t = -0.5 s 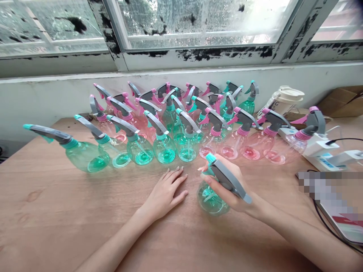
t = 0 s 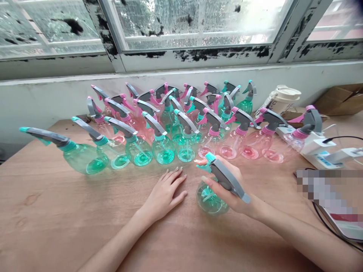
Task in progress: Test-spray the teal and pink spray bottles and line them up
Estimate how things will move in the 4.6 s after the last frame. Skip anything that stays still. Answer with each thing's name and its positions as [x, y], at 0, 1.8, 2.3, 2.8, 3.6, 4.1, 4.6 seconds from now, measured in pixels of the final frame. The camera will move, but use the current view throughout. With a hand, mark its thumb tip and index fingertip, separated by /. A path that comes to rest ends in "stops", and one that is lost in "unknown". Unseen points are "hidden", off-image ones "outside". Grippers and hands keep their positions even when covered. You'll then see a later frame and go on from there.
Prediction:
teal spray bottle: [213, 193] [25, 197] [44, 174] [44, 171] [51, 162] stops
teal spray bottle: [84, 157] [68, 171] [80, 165] [81, 195] [199, 221] [209, 192] [204, 183]
right hand: [204, 180]/[199, 166] [69, 183]/[79, 162] [64, 167]/[75, 151] [74, 201]/[95, 183] [194, 240]/[189, 191] [199, 176]/[192, 165] [198, 174]/[193, 166]

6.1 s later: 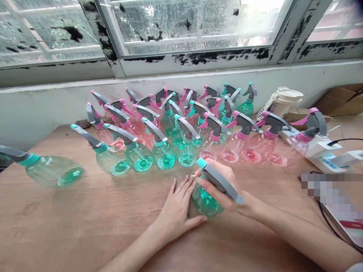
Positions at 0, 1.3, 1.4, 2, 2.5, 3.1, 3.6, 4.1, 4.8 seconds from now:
teal spray bottle: [208, 196] [209, 195] [209, 195] [209, 194] [208, 195] [208, 196] [209, 196] [208, 198] [87, 214]
left hand: [206, 219]/[200, 182] [205, 219]/[199, 183] [204, 218]/[199, 183] [205, 219]/[200, 183] [205, 219]/[199, 183] [205, 219]/[199, 184] [205, 219]/[200, 185] [209, 225]/[198, 182] [94, 224]/[80, 212]
right hand: [199, 181]/[202, 181] [198, 177]/[199, 179] [199, 178]/[197, 175] [200, 180]/[192, 162] [199, 181]/[203, 182] [200, 181]/[191, 167] [200, 181]/[199, 178] [198, 184]/[191, 169] [108, 262]/[109, 211]

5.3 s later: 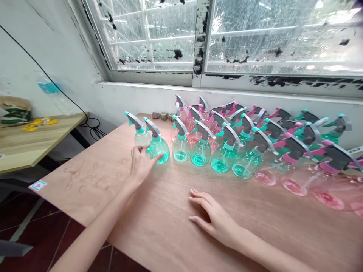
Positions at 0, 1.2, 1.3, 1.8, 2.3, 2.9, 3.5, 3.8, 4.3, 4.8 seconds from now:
teal spray bottle: [158, 147] [161, 140] stops
pale teal spray bottle: [181, 146] [181, 144] [181, 145] [216, 193] [302, 232] [282, 205] [281, 202] [278, 204] [283, 206] [279, 206]
left hand: [162, 154]/[150, 145] [186, 146]/[172, 139] [186, 147]/[171, 141] [224, 202]/[205, 182] [275, 239]/[268, 203] [235, 192]/[240, 187] [234, 195]/[236, 183] stops
right hand: [194, 219]/[189, 202] [228, 247]/[218, 233] [232, 244]/[223, 233] [232, 210]/[234, 166] [295, 203]/[289, 190] [279, 188]/[276, 186] [278, 189]/[273, 177] [272, 192]/[268, 179] [280, 190]/[275, 184] [276, 194]/[272, 186]

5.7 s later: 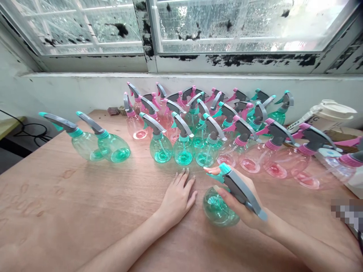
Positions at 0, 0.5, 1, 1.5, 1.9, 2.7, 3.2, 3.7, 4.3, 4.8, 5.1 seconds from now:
pale teal spray bottle: [221, 202] [221, 202] [224, 203] [223, 201] [223, 201] [223, 201] [224, 203] [185, 200] [128, 178] [137, 150] [137, 146]
right hand: [217, 188]/[210, 173] [218, 190]/[209, 172] [218, 186]/[218, 187] [218, 190]/[213, 177] [219, 187]/[214, 182] [216, 189]/[211, 169] [217, 188]/[217, 184] [168, 190]/[174, 165] [116, 193]/[126, 162] [163, 216]/[159, 203] [163, 215]/[157, 204]

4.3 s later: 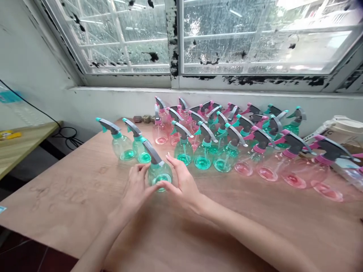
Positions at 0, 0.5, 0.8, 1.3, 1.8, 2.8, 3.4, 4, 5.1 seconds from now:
pale teal spray bottle: [160, 174] [162, 152] [162, 148] stops
teal spray bottle: [183, 150] [183, 150] [183, 150] [183, 150] [183, 148] [242, 207] [254, 195] stops
left hand: [163, 179]/[154, 167] [166, 155]/[153, 147] [168, 150]/[154, 143] [169, 153]/[158, 142] [191, 152]/[173, 142] [253, 225]/[228, 193] [218, 184]/[215, 180] [219, 190]/[220, 187] [220, 193]/[222, 184]
right hand: [158, 181]/[164, 158] [189, 211]/[185, 199] [189, 210]/[183, 199] [189, 211]/[184, 200] [198, 218]/[191, 202] [238, 195]/[237, 169] [249, 174]/[244, 166] [250, 177]/[244, 170] [253, 178]/[249, 177]

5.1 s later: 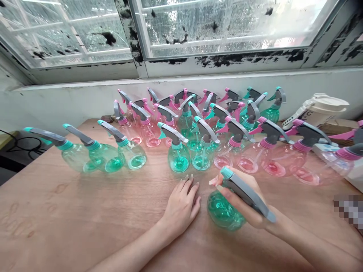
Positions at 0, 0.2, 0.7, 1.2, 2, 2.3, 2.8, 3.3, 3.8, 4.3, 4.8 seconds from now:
right hand: [221, 188]/[216, 188] [220, 190]/[212, 178] [221, 193]/[213, 179] [221, 189]/[220, 189] [222, 192]/[213, 171] [222, 191]/[214, 175] [223, 189]/[216, 182] [224, 189]/[217, 167] [224, 185]/[222, 189] [223, 191]/[215, 175] [223, 190]/[215, 177]

